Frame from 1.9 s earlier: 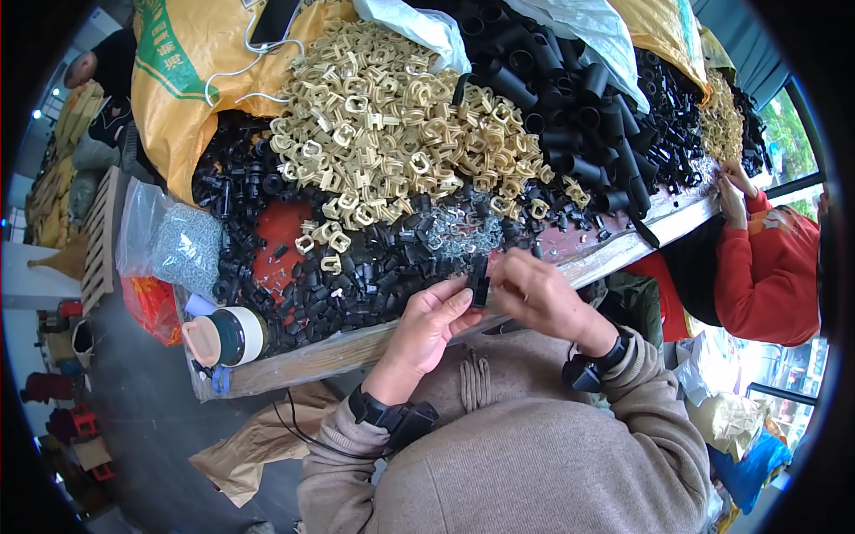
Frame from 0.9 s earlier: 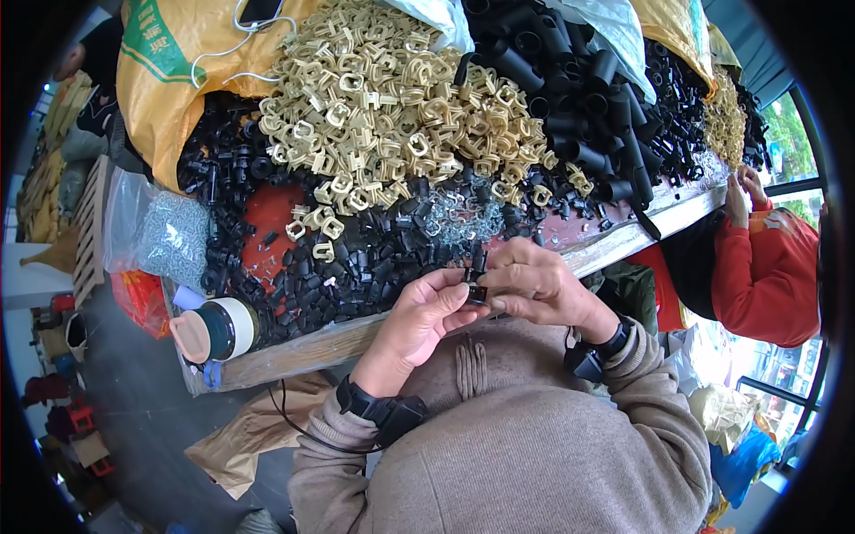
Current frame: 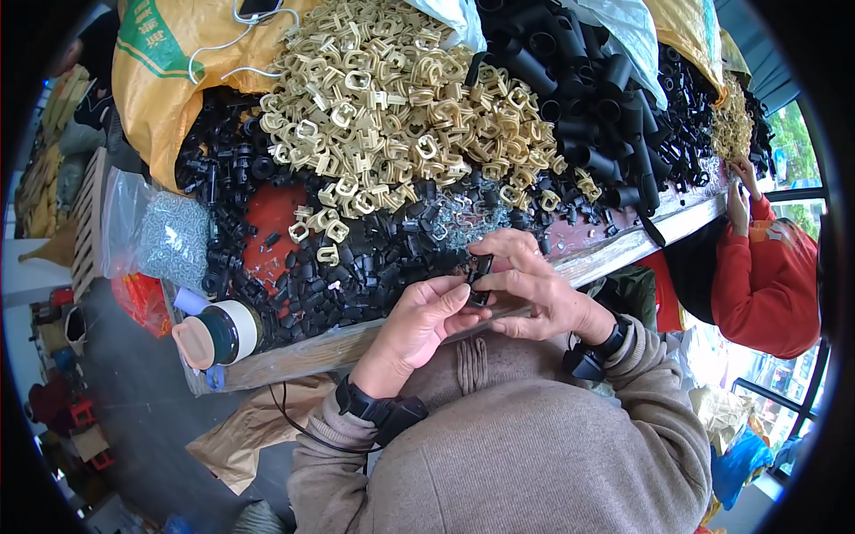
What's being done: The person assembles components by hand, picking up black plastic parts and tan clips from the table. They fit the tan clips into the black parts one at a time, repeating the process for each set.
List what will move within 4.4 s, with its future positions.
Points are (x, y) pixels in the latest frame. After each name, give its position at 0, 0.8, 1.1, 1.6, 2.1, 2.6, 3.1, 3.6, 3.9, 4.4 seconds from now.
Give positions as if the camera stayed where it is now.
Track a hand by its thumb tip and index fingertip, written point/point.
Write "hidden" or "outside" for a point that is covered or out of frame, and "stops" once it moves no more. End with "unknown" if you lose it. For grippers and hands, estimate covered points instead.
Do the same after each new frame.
black plastic inner core: (478, 279) (455, 260) (401, 233) (430, 231) (441, 235) (443, 241) (462, 271) (465, 279) (459, 272) (470, 265)
small metal wire clip: hidden hidden hidden (460, 225) (461, 250) (467, 251) (469, 279) hidden hidden hidden
left hand: (463, 288)/(477, 281) (435, 269)/(454, 264) (385, 245)/(405, 238) (413, 240)/(427, 230) (426, 244)/(444, 234) (424, 250)/(445, 245) (443, 280)/(457, 268) (451, 291)/(461, 276) (450, 289)/(459, 276) (455, 279)/(466, 268)
right hand: (495, 328)/(482, 286) (499, 260)/(485, 234) (472, 209)/(472, 202) (468, 227)/(478, 237) (470, 249)/(474, 251) (478, 252)/(482, 253) (479, 280)/(483, 277) (478, 298)/(487, 286) (531, 234)/(544, 221) (551, 207)/(552, 199)

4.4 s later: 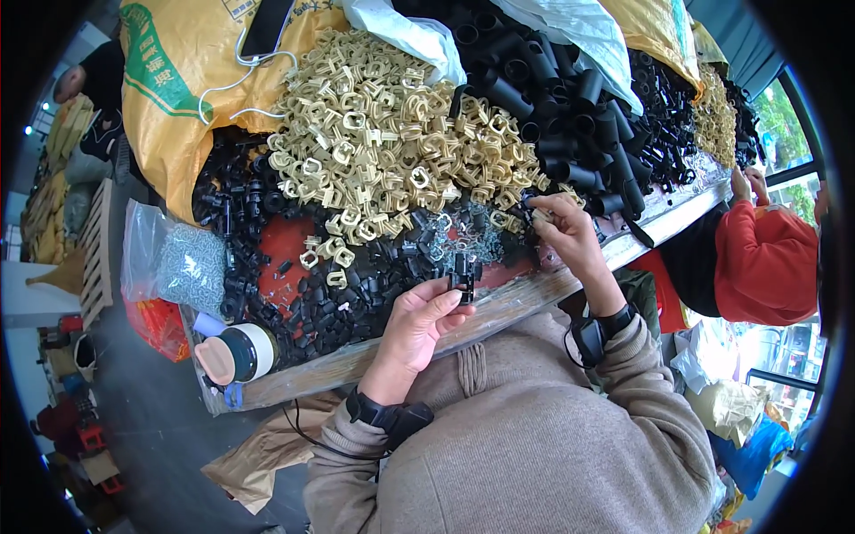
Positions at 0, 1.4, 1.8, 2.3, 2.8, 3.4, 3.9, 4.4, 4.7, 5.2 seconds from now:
black plastic inner core: (465, 282) (452, 283) (457, 275) (464, 277) (478, 288) (463, 286) (464, 282) (457, 301) (456, 300) hidden
tan plastic clip: (540, 218) (453, 292) (457, 285) (465, 287) (478, 298) (463, 295) (469, 286) (452, 303) (445, 302) (458, 312)
black tubular handle shell: hidden hidden hidden hidden hidden hidden (594, 172) (481, 272) (496, 294) (493, 311)
left hand: (451, 295)/(462, 284) (444, 298)/(453, 290) (445, 289)/(452, 278) (453, 291)/(457, 280) (471, 302)/(477, 286) (455, 293)/(471, 289) (456, 280)/(465, 270) (452, 305)/(461, 289) (442, 302)/(450, 284) (462, 313)/(465, 296)
right hand: (537, 222)/(538, 214) (502, 285)/(507, 266) (538, 261)/(546, 252) (535, 260)/(532, 243) (496, 294)/(489, 278) (548, 240)/(549, 223) (585, 186)/(595, 158) (501, 297)/(484, 250) (514, 311)/(494, 274) (498, 331)/(480, 296)

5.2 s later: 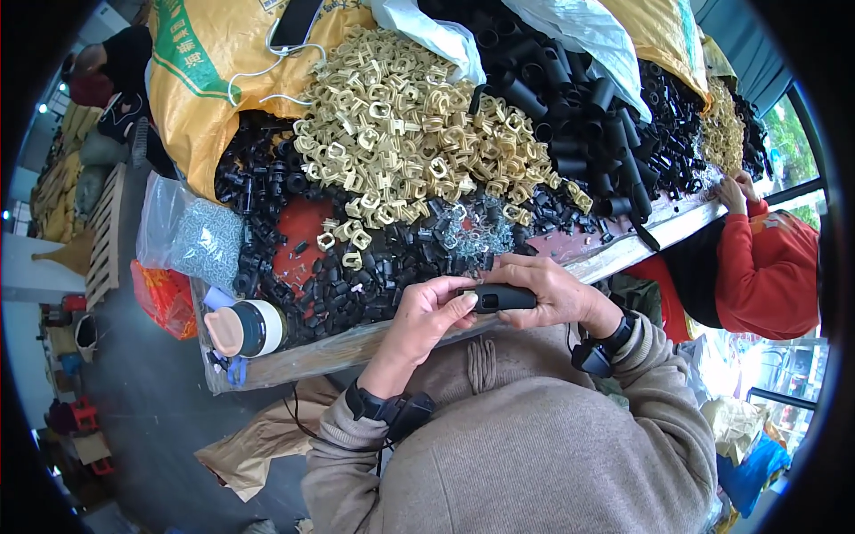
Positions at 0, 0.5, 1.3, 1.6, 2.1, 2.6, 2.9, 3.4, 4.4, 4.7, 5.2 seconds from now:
black tubular handle shell: (504, 298) (493, 301) (561, 273) hidden hidden hidden hidden hidden hidden hidden hidden
left hand: (473, 298)/(476, 284) (470, 295)/(474, 281) (456, 287)/(446, 249) (352, 234)/(324, 212) (336, 240)/(329, 226) (329, 181)/(317, 172) (320, 188)/(307, 186) (297, 200)/(287, 193) (342, 221)/(341, 201) (350, 237)/(350, 214) (366, 229)/(367, 211)
right hand: (507, 317)/(491, 282) (492, 323)/(478, 281) (552, 289)/(547, 261) (637, 321)/(641, 311) (598, 307)/(597, 294) (493, 246)/(495, 242) (491, 243)/(492, 236) (495, 262)/(492, 233) (490, 240)/(490, 234) (490, 240)/(491, 235) (487, 247)/(489, 245)

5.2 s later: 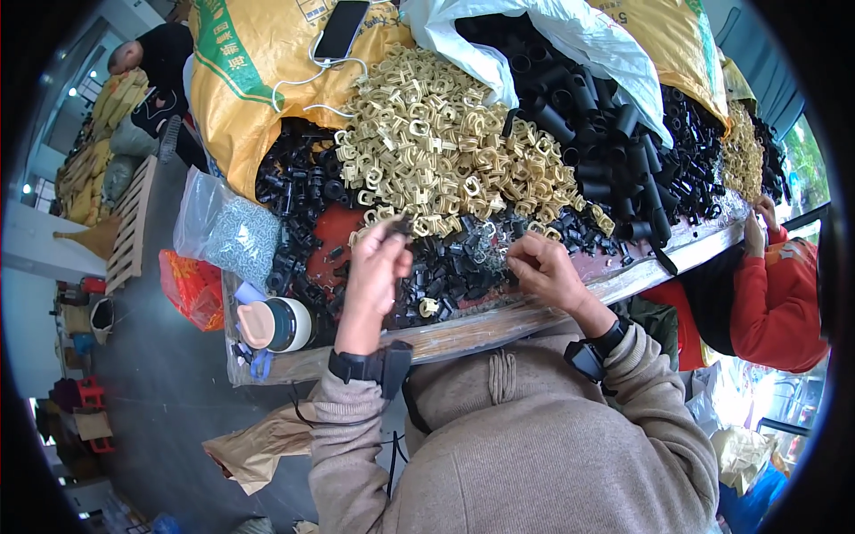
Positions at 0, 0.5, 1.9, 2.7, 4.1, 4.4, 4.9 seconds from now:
black plastic inner core: (398, 230) (493, 281) (497, 263) (501, 276) (484, 268) stops
left hand: (399, 238)/(401, 220) (476, 286)/(488, 275) (483, 272)/(493, 259) (492, 289)/(499, 279) (467, 279)/(479, 267) stops
right hand: (513, 262)/(515, 259) (504, 297)/(505, 288) (515, 273)/(515, 263) (510, 294)/(512, 287) (499, 273)/(499, 278) (504, 271)/(503, 275) (506, 273)/(507, 275)

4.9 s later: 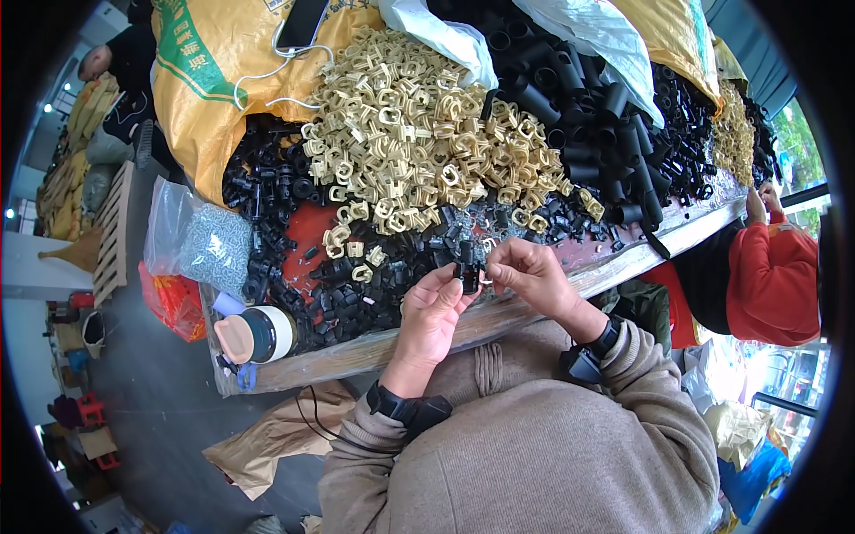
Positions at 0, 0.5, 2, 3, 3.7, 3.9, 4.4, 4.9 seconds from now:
black plastic inner core: (468, 268) (477, 273) (484, 285) (483, 271) (483, 278) (480, 289) (472, 282) (470, 280)
tan plastic clip: hidden hidden hidden (525, 249) (485, 294) (483, 292) (471, 292) (470, 290)
left hand: (453, 282)/(463, 267) (459, 285)/(470, 272) (468, 290)/(481, 283) (477, 271)/(482, 260) (472, 295)/(478, 281) (472, 297)/(478, 285) (460, 293)/(472, 287) (459, 290)/(468, 284)
right hand: (491, 268)/(493, 270) (497, 273)/(503, 272) (557, 235)/(547, 222) (535, 236)/(531, 249) (491, 285)/(496, 282) (490, 290)/(497, 285) (541, 221)/(554, 214) (537, 224)/(550, 216)

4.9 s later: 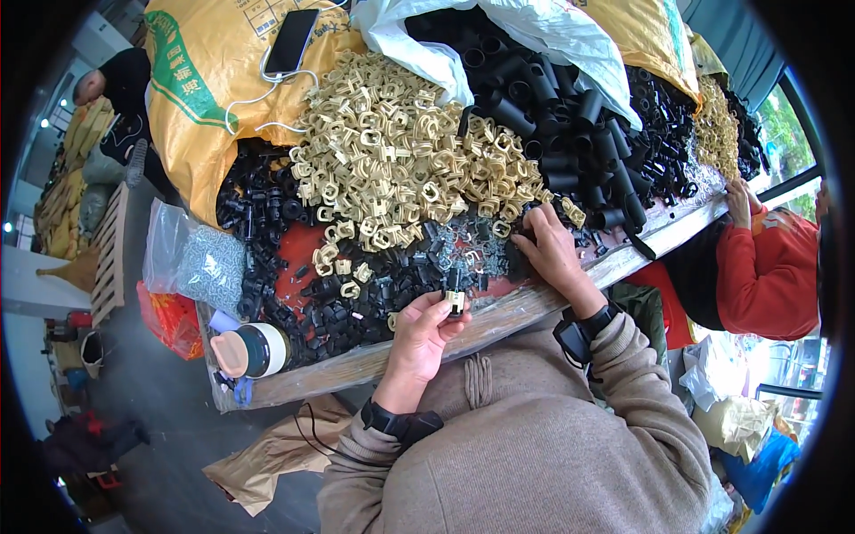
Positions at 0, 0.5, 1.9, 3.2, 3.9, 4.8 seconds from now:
black plastic inner core: (454, 292) (453, 285) (475, 303) (474, 300) (477, 315) hidden
tan plastic clip: (454, 302) (454, 295) (473, 314) (472, 310) (466, 320) (464, 319)
black tubular handle shell with strap: hidden hidden (562, 184) (549, 233) (508, 292) (495, 315)
left hand: (443, 303)/(453, 297) (444, 297)/(452, 291) (462, 305)/(474, 313) (460, 305)/(469, 292) (468, 322)/(467, 306) (474, 320)/(472, 306)
right hand: (520, 235)/(532, 226) (511, 251)/(508, 241) (570, 192)/(569, 174) (558, 196)/(535, 207) (512, 253)/(492, 273) (504, 278)/(487, 296)

